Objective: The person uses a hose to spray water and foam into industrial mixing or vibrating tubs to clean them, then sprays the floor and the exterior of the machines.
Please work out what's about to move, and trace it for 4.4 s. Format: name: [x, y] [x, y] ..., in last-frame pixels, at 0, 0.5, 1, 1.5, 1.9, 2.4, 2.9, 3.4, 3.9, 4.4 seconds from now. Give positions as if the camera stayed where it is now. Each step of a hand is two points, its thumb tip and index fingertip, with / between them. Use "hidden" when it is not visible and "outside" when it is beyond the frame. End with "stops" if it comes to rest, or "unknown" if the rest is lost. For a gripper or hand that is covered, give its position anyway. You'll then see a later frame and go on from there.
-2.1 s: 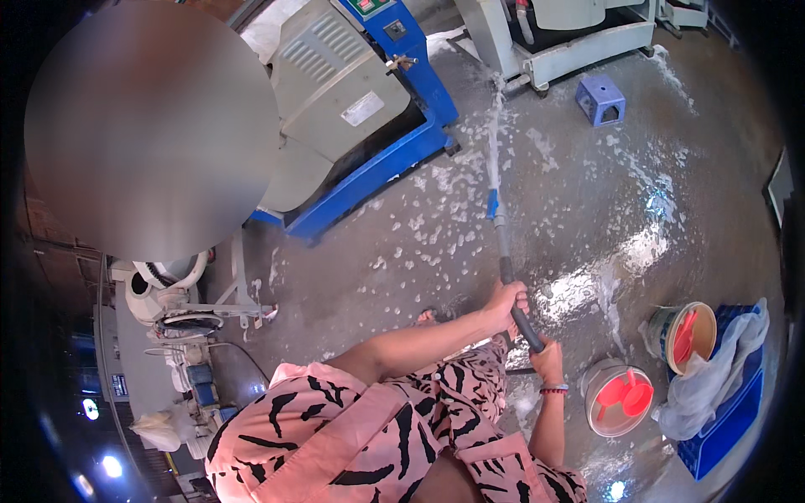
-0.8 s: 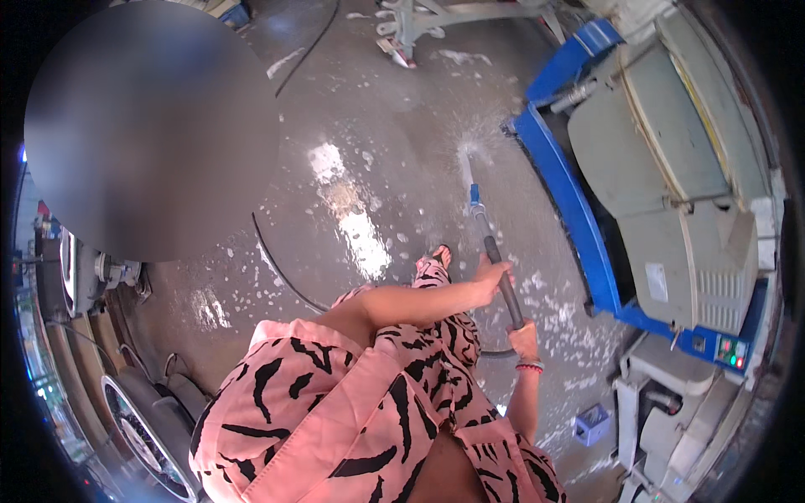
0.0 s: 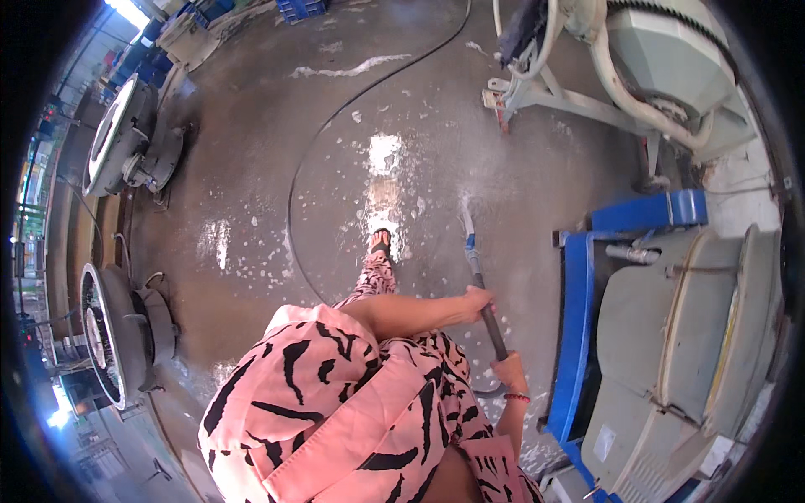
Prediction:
dark grey water hose with blue valve nozzle: [493, 331] [439, 194] [407, 108] [416, 51] [388, 29] [381, 19] [422, 12] [438, 10] outside outside
left hand: [494, 295]/[489, 297] [427, 163]/[420, 165] [391, 88]/[383, 94] [400, 40]/[396, 45] [367, 25]/[364, 32] [362, 18]/[362, 22] [426, 12]/[424, 11] [452, 12]/[450, 7] outside outside
right hand: [494, 362]/[499, 361] [456, 221]/[463, 223] [429, 118]/[433, 119] [429, 56]/[438, 59] [400, 31]/[402, 34] [395, 17]/[395, 20] [427, 8]/[427, 13] [434, 10]/[437, 14] outside/[445, 2] outside

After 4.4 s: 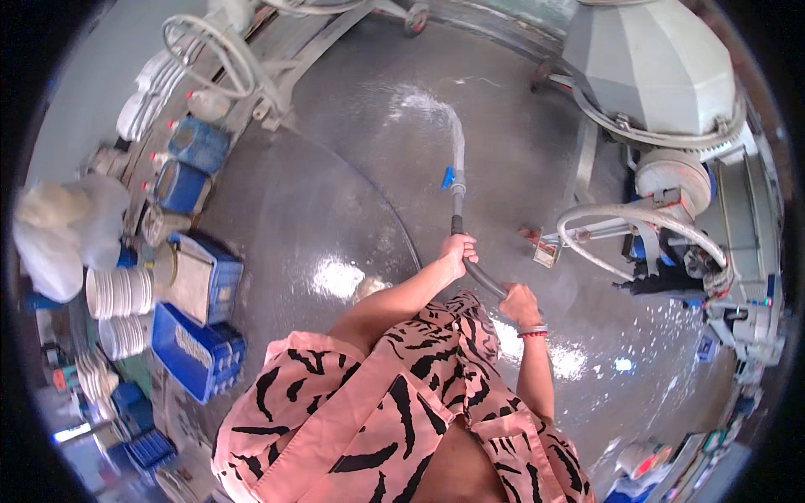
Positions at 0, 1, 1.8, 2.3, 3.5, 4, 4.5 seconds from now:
dark grey water hose with blue valve nozzle: [482, 277] [533, 344] [609, 411] [634, 389] [643, 394] [662, 461] [646, 442]
left hand: [473, 239]/[466, 238] [541, 317]/[535, 315] [625, 388]/[624, 385] [647, 363]/[644, 361] [682, 380]/[683, 375] [671, 413]/[674, 416] [671, 407]/[673, 404]
right hand: [508, 299]/[503, 289] [546, 379]/[544, 379] [603, 434]/[606, 427] [632, 411]/[633, 404] [603, 422]/[601, 423] outside [626, 478]/[627, 479]

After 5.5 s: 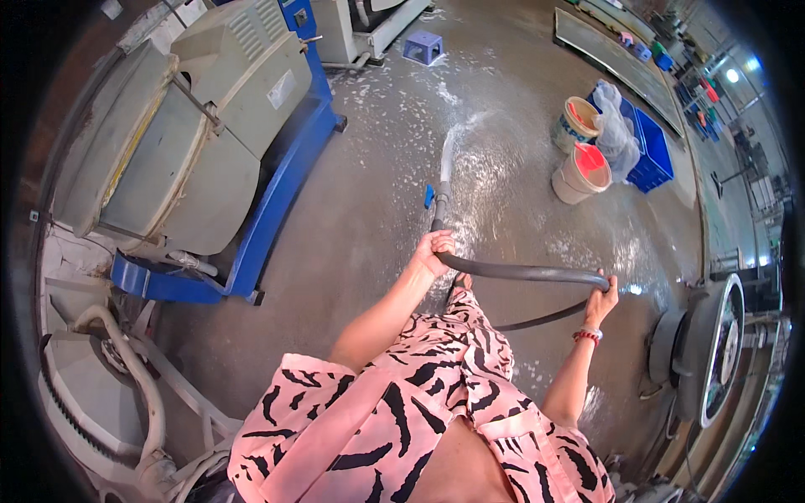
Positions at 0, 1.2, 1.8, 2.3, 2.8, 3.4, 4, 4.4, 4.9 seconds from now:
dark grey water hose with blue valve nozzle: [522, 273] [508, 92] [462, 49] [462, 58] [436, 44] [427, 53] [441, 79] [442, 101] [401, 114]
left hand: [447, 231]/[434, 238] [448, 76]/[444, 82] [411, 44]/[410, 48] [416, 37]/[414, 39] [399, 20]/[398, 21] [389, 39]/[388, 40] [395, 75]/[394, 77] [398, 117]/[395, 118] [368, 151]/[370, 154]
right hand: [602, 271]/[602, 283] [562, 104]/[561, 102] [505, 50]/[507, 49] [496, 74]/[499, 75] [471, 69]/[474, 73] [467, 71]/[472, 72] [483, 78]/[484, 77] [472, 83]/[469, 81] [434, 82]/[435, 81]

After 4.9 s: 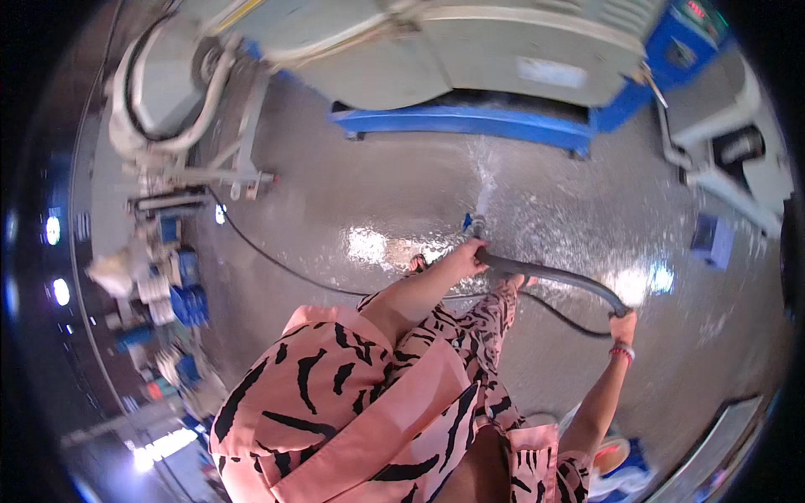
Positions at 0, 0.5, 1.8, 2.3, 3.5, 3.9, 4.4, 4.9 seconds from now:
dark grey water hose with blue valve nozzle: [553, 274] [414, 202] [258, 119] [230, 91] [252, 14] [258, 7] stops
left hand: [487, 242]/[484, 244] [352, 217]/[349, 221] [232, 111]/[231, 112] [217, 69]/[217, 71] outside outside outside outside
right hand: [614, 312]/[618, 311] [499, 192]/[502, 190] [291, 123]/[297, 121] [248, 108]/[253, 107] [234, 31]/[236, 31] [239, 23]/[240, 23] stops

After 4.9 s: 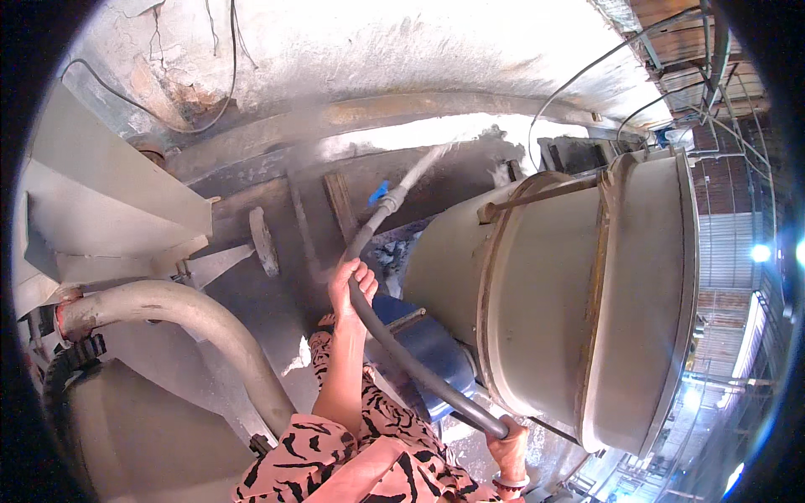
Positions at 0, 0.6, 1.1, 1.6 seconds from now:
dark grey water hose with blue valve nozzle: [415, 367] [423, 355] [433, 340] [439, 345]
left hand: [354, 258]/[354, 264] [376, 242]/[378, 229] [405, 218]/[406, 214] [411, 223]/[416, 207]

